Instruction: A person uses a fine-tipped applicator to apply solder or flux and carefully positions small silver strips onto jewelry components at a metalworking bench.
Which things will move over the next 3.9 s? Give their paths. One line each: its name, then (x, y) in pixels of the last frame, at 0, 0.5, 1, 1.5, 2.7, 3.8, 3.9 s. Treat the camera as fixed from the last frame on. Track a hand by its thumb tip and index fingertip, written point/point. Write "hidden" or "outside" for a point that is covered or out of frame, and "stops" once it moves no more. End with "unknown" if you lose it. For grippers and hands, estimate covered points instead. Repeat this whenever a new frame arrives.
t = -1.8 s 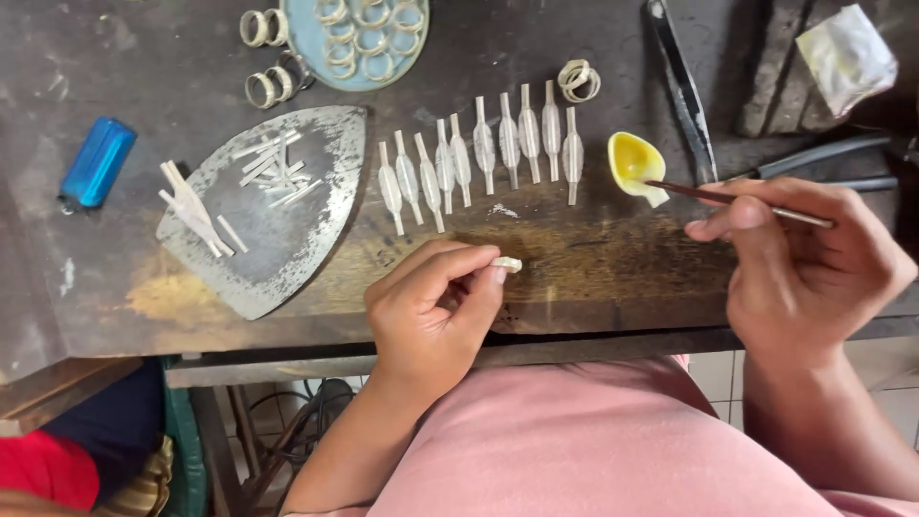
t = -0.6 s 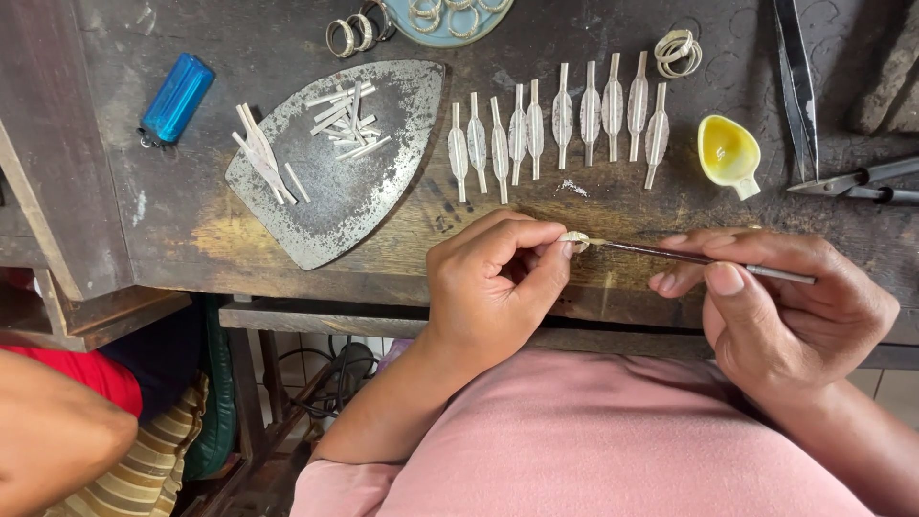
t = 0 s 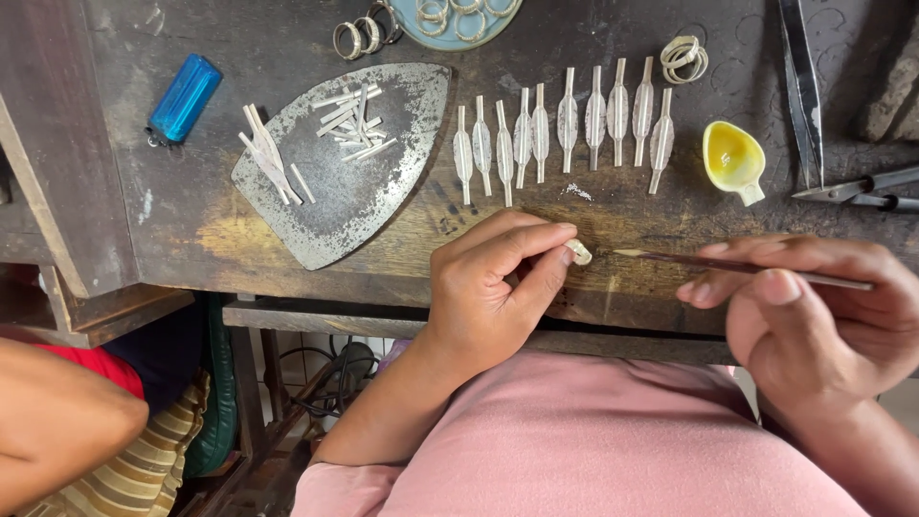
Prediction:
thin brown-handled brush: (744, 269) (751, 249) (704, 218) (668, 200) (742, 227) (717, 237) (720, 238)
left hand: (569, 244)/(574, 230) (567, 243)/(577, 228) (556, 237)/(565, 227) (551, 238)/(555, 233) (569, 244)/(574, 241) (581, 238)/(588, 235) (579, 238)/(586, 237)
right hand: (770, 272)/(769, 265) (782, 251)/(783, 242) (717, 215)/(718, 210) (678, 199)/(688, 193) (782, 220)/(758, 218) (739, 229)/(724, 226) (743, 231)/(730, 226)

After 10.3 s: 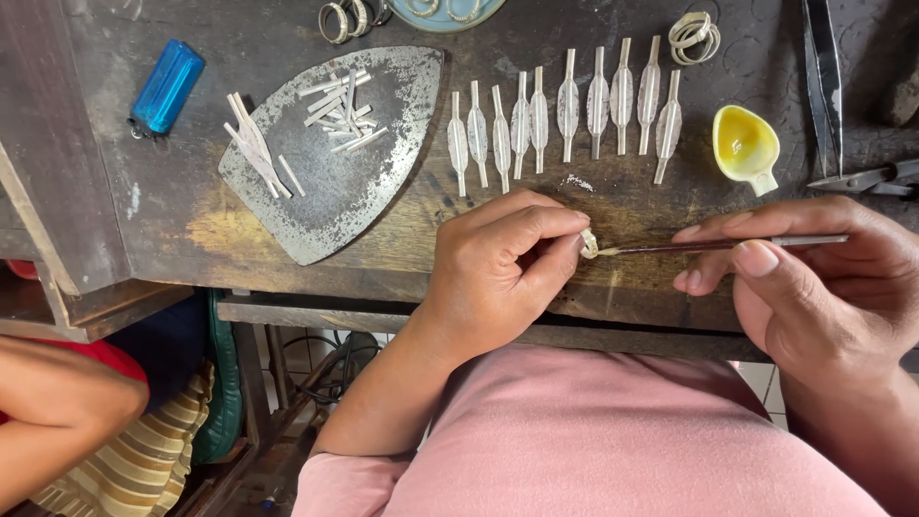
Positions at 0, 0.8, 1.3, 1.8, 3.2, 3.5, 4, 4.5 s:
small silver ring: (589, 244) (589, 236) (588, 229) (587, 225) (567, 225) stops
thin brown-handled brush: (722, 246) outside (894, 160) (902, 170) (712, 227) (706, 227) (710, 227) (737, 224)
left hand: (577, 227)/(583, 224) (574, 225)/(587, 219) (573, 215)/(586, 212) (568, 211)/(580, 215) (547, 218)/(547, 233) stops
right hand: (747, 258)/(743, 229) outside (917, 156)/outside outside (754, 232)/(743, 213) (737, 235)/(727, 212) (738, 235)/(728, 211) (774, 231)/(768, 212)

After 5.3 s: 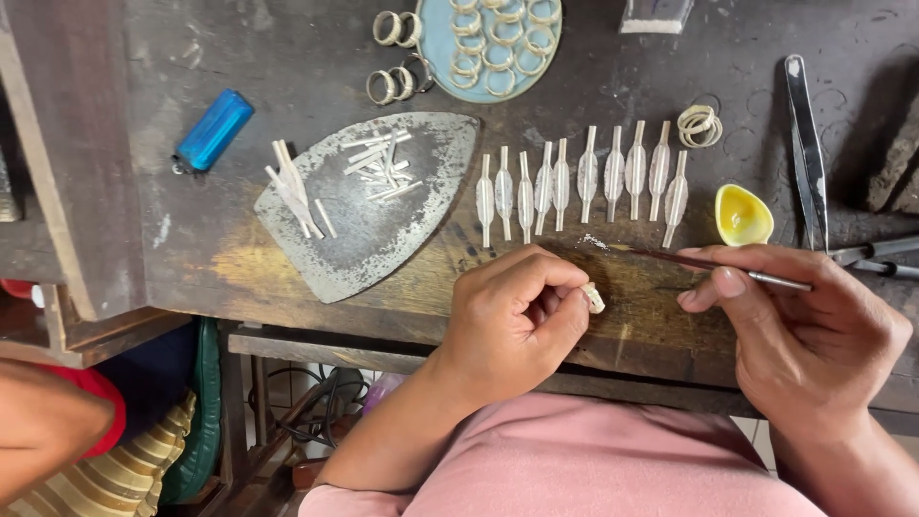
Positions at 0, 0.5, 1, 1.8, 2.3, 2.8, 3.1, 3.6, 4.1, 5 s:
small silver ring: (593, 297) (589, 297) (589, 299) (595, 306) (606, 312) (602, 307) (596, 293) (620, 292) (614, 292) (611, 286)
thin brown-handled brush: (709, 267) (728, 273) (731, 276) (720, 242) (725, 255) (734, 274) (740, 290) (742, 303) (753, 300) (746, 293)
left hand: (577, 287)/(581, 295) (575, 289)/(576, 301) (574, 291)/(576, 306) (576, 300)/(573, 311) (592, 309)/(580, 322) (576, 298)/(578, 305) (578, 281)/(582, 293) (603, 282)/(605, 296) (597, 280)/(601, 294) (591, 278)/(595, 288)
right hand: (722, 269)/(727, 261) (746, 275)/(739, 263) (748, 279)/(746, 270) (776, 254)/(751, 232) unknown

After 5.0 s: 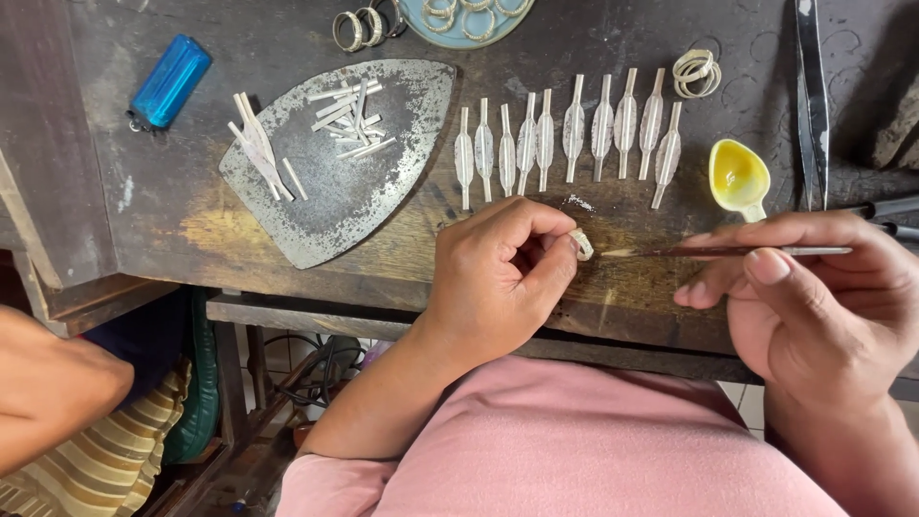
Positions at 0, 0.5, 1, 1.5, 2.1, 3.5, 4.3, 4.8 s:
small silver ring: (582, 244) (582, 244) (584, 245) (587, 251) (589, 252) (590, 258) (598, 252) (599, 254)
thin brown-handled brush: (725, 251) (711, 250) (716, 253) (713, 256) (716, 254) (773, 264) (781, 264) (772, 282)
left hand: (561, 235)/(565, 246) (562, 233)/(567, 247) (565, 233)/(570, 247) (578, 235)/(581, 232) (578, 235)/(584, 232) (578, 243)/(585, 239) (592, 247)/(595, 233) (592, 246)/(597, 237)
right hand: (762, 257)/(746, 239) (735, 267)/(732, 236) (743, 264)/(737, 240) (743, 264)/(734, 243) (742, 263)/(736, 244) (814, 274)/(798, 256) (820, 269)/(794, 261) (822, 290)/(798, 271)

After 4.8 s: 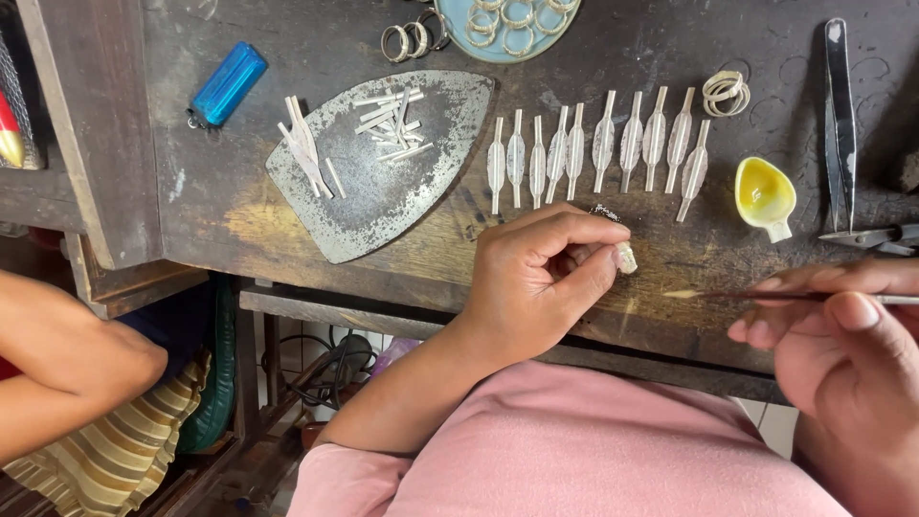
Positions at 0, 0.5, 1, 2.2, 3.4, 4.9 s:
small silver ring: (626, 257) (630, 256) (631, 257) (630, 257) (621, 240) (585, 226)
thin brown-handled brush: (797, 296) (772, 275) (761, 275) (774, 263) (765, 258) (699, 208)
left hand: (620, 249)/(626, 240) (622, 245)/(634, 240) (621, 244)/(634, 239) (621, 251)/(628, 240) (621, 266)/(613, 250) (584, 253)/(571, 228)
right hand: (848, 304)/(823, 285) (817, 283)/(803, 268) (801, 281)/(782, 263) (814, 268)/(794, 259) (793, 262)/(788, 249) (687, 213)/(637, 227)

